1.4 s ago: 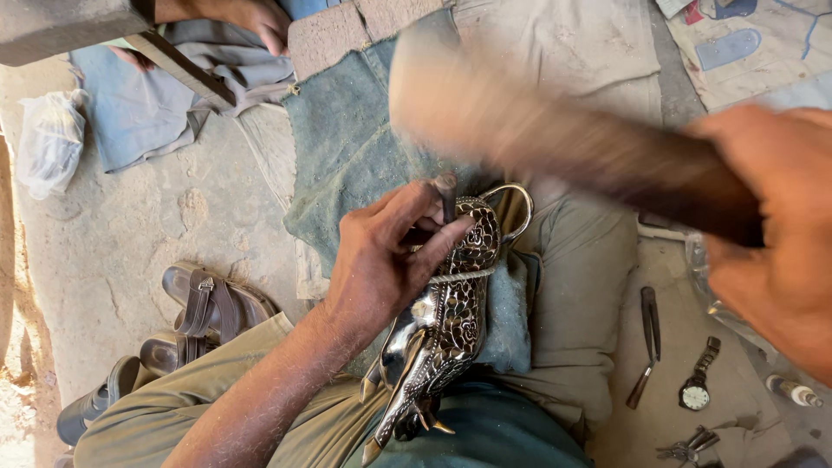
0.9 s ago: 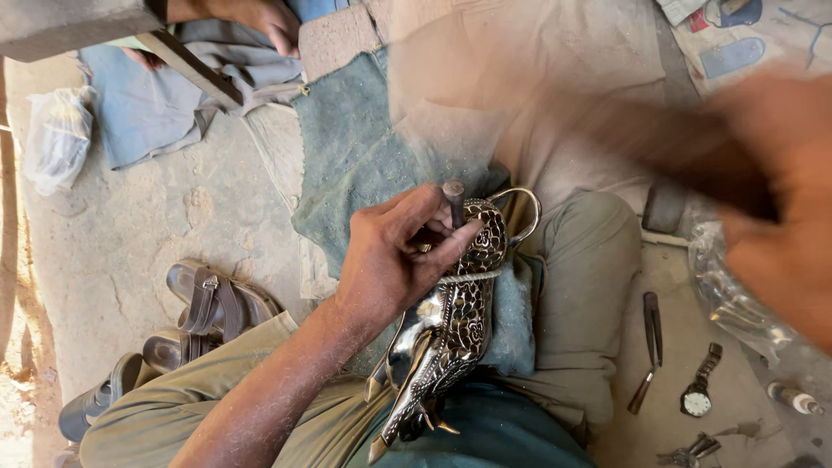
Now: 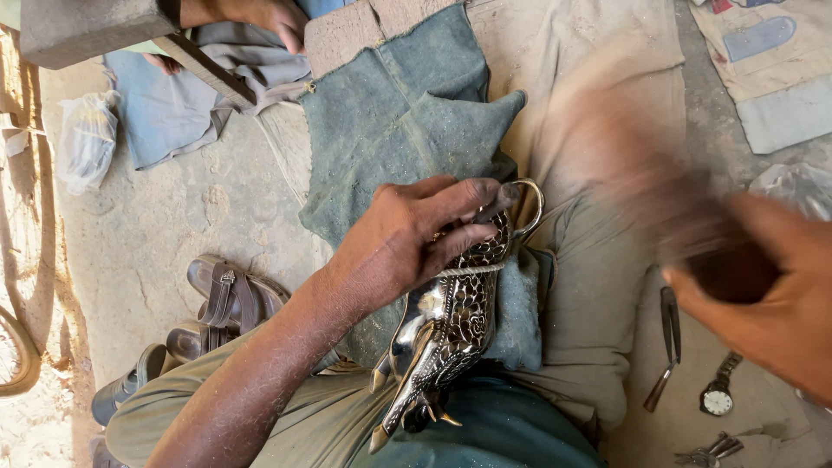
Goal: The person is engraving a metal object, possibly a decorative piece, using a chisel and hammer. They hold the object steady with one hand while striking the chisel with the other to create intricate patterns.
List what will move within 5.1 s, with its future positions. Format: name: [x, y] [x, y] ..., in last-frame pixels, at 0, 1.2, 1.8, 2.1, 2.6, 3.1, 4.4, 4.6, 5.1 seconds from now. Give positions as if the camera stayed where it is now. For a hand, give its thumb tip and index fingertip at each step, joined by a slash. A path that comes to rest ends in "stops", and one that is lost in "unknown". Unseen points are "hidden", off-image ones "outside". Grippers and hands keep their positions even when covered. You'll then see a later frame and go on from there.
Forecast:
wooden mallet stick: [657, 195] [716, 183] [672, 142] [629, 201] [715, 158] [673, 199] [664, 231] [675, 234] [681, 228]
small steel chisel: [491, 208] [505, 164] [522, 182] [525, 188] [527, 164] [538, 190] [548, 189] stops
left hand: [494, 237]/[504, 193] [492, 202]/[502, 154] [505, 215]/[529, 172] [504, 217]/[528, 177] [514, 204]/[533, 148] [511, 221]/[504, 206] [523, 220]/[564, 161] [524, 222]/[574, 161] [522, 228]/[572, 185]
right hand: [675, 283]/[693, 268] [630, 268]/[647, 228] [635, 225]/[651, 195] [643, 254]/[647, 233] [648, 245]/[657, 214] [660, 263]/[669, 240] [658, 281]/[672, 266] [655, 283]/[672, 267] [657, 281]/[673, 258]

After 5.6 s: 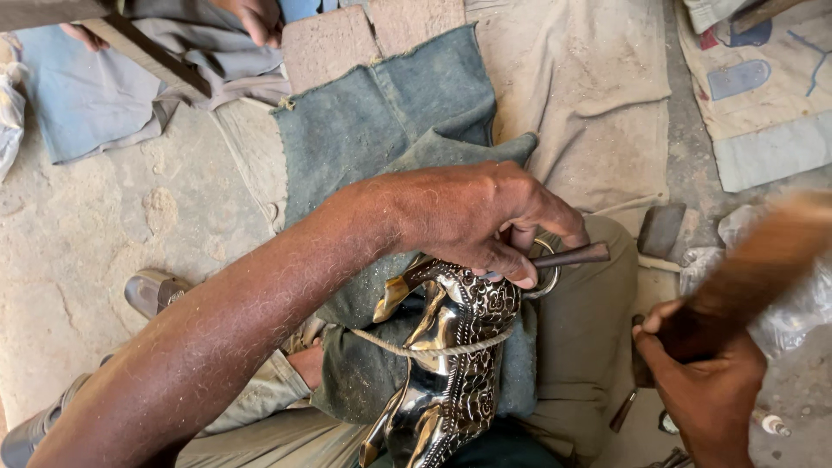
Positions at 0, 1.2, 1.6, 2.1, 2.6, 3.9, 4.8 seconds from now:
wooden mallet stick: [734, 289] [685, 243] [640, 222] [624, 238] [651, 249] [738, 191] [745, 229]
small steel chisel: [566, 257] [545, 216] [547, 225] [545, 228] [553, 238] [518, 212] [504, 233]
left hand: [534, 289]/[584, 249] [525, 253]/[545, 193] [530, 259]/[555, 203] [515, 265]/[547, 207] [519, 268]/[556, 218] [508, 255]/[516, 199] [500, 271]/[491, 234]
right hand: [645, 332]/[658, 321] [638, 313]/[651, 285] [616, 293]/[621, 266] [627, 301]/[629, 276] [617, 304]/[622, 280] [651, 258]/[669, 231] [687, 232]/[705, 192]

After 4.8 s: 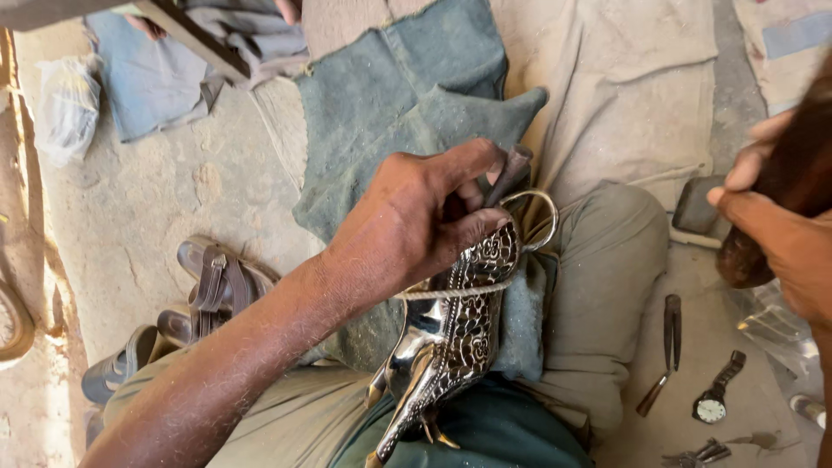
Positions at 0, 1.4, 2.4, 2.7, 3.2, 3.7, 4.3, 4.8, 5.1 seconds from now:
wooden mallet stick: [786, 182] [657, 220] [610, 295] [613, 296] [613, 298] [635, 306] [595, 269] [699, 279] [721, 293]
small steel chisel: [506, 179] [406, 277] hidden hidden hidden [287, 272] [346, 218] [511, 229] [510, 227]
engraved brass bull figurine: [455, 319] [455, 319] [429, 273] [407, 267] [425, 282] [435, 330] stops
left hand: [502, 218]/[493, 180] [426, 321]/[415, 299] [398, 321]/[390, 274] [385, 305]/[381, 261] [404, 313]/[406, 275] [278, 288]/[271, 250] [354, 250]/[365, 229] [498, 260]/[509, 223] [496, 262]/[516, 215]
right hand: [719, 189]/[740, 144] [620, 268]/[656, 228] [577, 327]/[598, 291] [579, 326]/[599, 291] [578, 325]/[598, 290] [595, 334]/[616, 323] [561, 298]/[571, 278] [600, 333]/[616, 288] [633, 339]/[659, 305]

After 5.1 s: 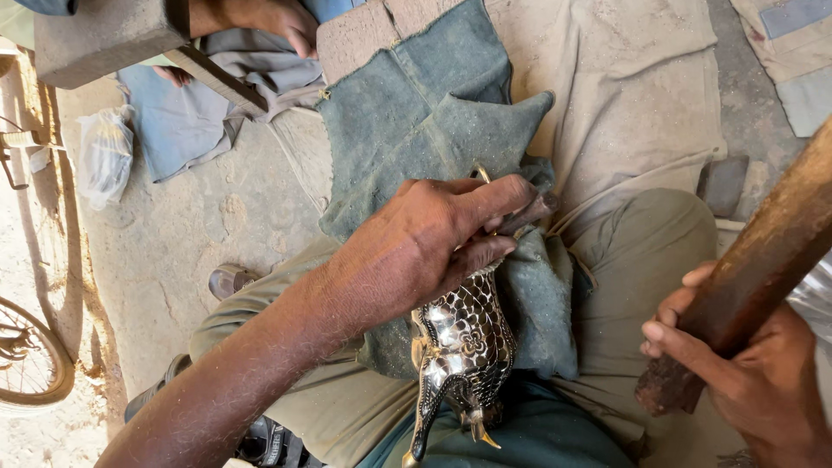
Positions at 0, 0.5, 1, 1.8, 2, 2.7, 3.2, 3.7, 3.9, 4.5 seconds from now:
wooden mallet stick: [747, 273] [692, 241] [797, 225] [755, 263] [803, 316] [682, 228] [738, 218] [655, 282] [634, 278] [742, 279]
small steel chisel: [525, 216] [534, 220] [537, 220] [540, 228] [524, 222] [518, 200] [545, 228] [586, 240] [582, 242] [585, 224]
left hand: [516, 251]/[530, 203] [518, 253]/[543, 193] [523, 253]/[549, 192] [518, 257]/[545, 198] [519, 256]/[533, 200] [514, 238]/[521, 184] [541, 247]/[564, 198] [542, 238]/[545, 224] [527, 240]/[540, 223] [529, 217]/[554, 211]
right hand: [664, 328]/[686, 291] [710, 322]/[698, 306] [709, 328]/[714, 321] [699, 347]/[723, 326] [690, 327]/[708, 304] [708, 334]/[723, 294] [699, 335]/[696, 313] [593, 340]/[610, 314] [609, 345]/[623, 319] [650, 317]/[675, 284]

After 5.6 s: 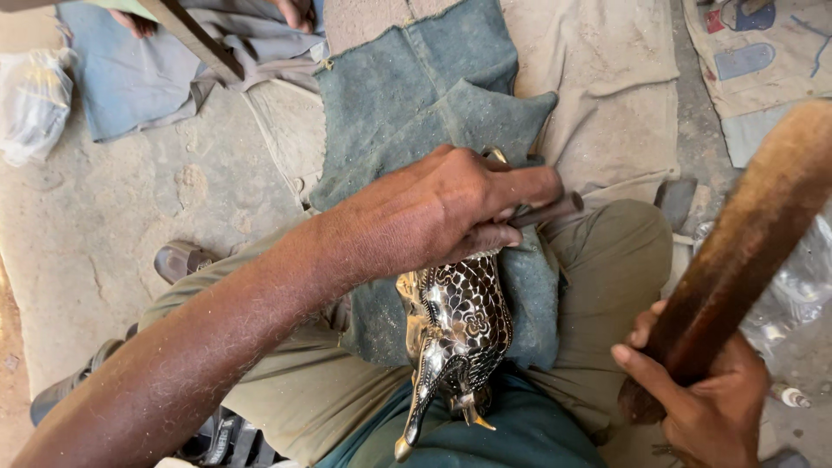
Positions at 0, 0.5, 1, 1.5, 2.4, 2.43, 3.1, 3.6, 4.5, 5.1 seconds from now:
wooden mallet stick: [731, 260] [689, 303] [748, 346] [753, 348] [713, 266] [649, 252] [790, 347] [799, 340] [652, 272] [759, 211]
small steel chisel: [543, 212] [567, 241] [562, 241] [563, 233] [560, 227] [557, 228] [559, 224] [553, 225] [508, 181] [546, 186]
left hand: [521, 245]/[557, 200] [531, 216]/[582, 214] [543, 229]/[584, 218] [528, 226]/[589, 209] [528, 249]/[586, 200] [526, 249]/[586, 201] [525, 247]/[579, 193] [523, 251]/[578, 196] [508, 217]/[517, 174] [532, 217]/[564, 152]
right hand: [627, 347]/[653, 307] [615, 363]/[651, 335] [623, 350]/[647, 341] [650, 336]/[674, 330] [643, 319]/[668, 311] [642, 322]/[669, 308] [674, 338]/[704, 322] [674, 335]/[700, 323] [623, 325]/[641, 282] [677, 268]/[701, 248]

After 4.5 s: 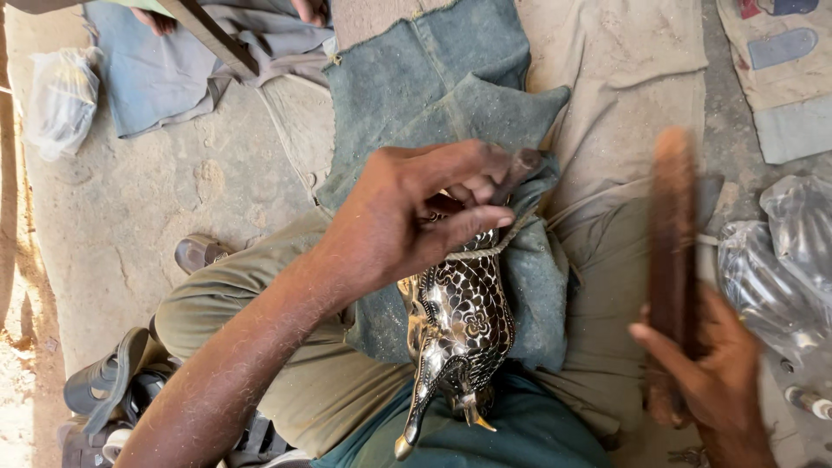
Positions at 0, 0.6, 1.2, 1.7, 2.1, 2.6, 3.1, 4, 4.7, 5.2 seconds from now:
wooden mallet stick: [672, 273] [792, 210] [699, 205] [710, 198] [740, 141] [636, 149] [795, 112] [679, 185] [747, 161] [767, 155]
small steel chisel: [514, 178] [554, 184] [557, 184] [554, 177] [552, 171] [551, 165] [548, 167] [538, 168] [546, 177] [541, 182]
left hand: [513, 216]/[523, 171] [539, 216]/[574, 148] [535, 219]/[557, 157] [541, 211]/[565, 147] [536, 205]/[561, 141] [534, 205]/[559, 140] [524, 207]/[547, 140] [528, 205]/[549, 133] [532, 212]/[551, 155] [524, 219]/[542, 166]
right hand: [639, 327]/[659, 283] [699, 269]/[726, 249] [709, 257]/[724, 234] [709, 262]/[722, 219] [704, 245]/[721, 203] [668, 219]/[683, 185] [671, 200]/[693, 155] [708, 246]/[718, 203] [736, 258]/[762, 240] [731, 255]/[749, 223]

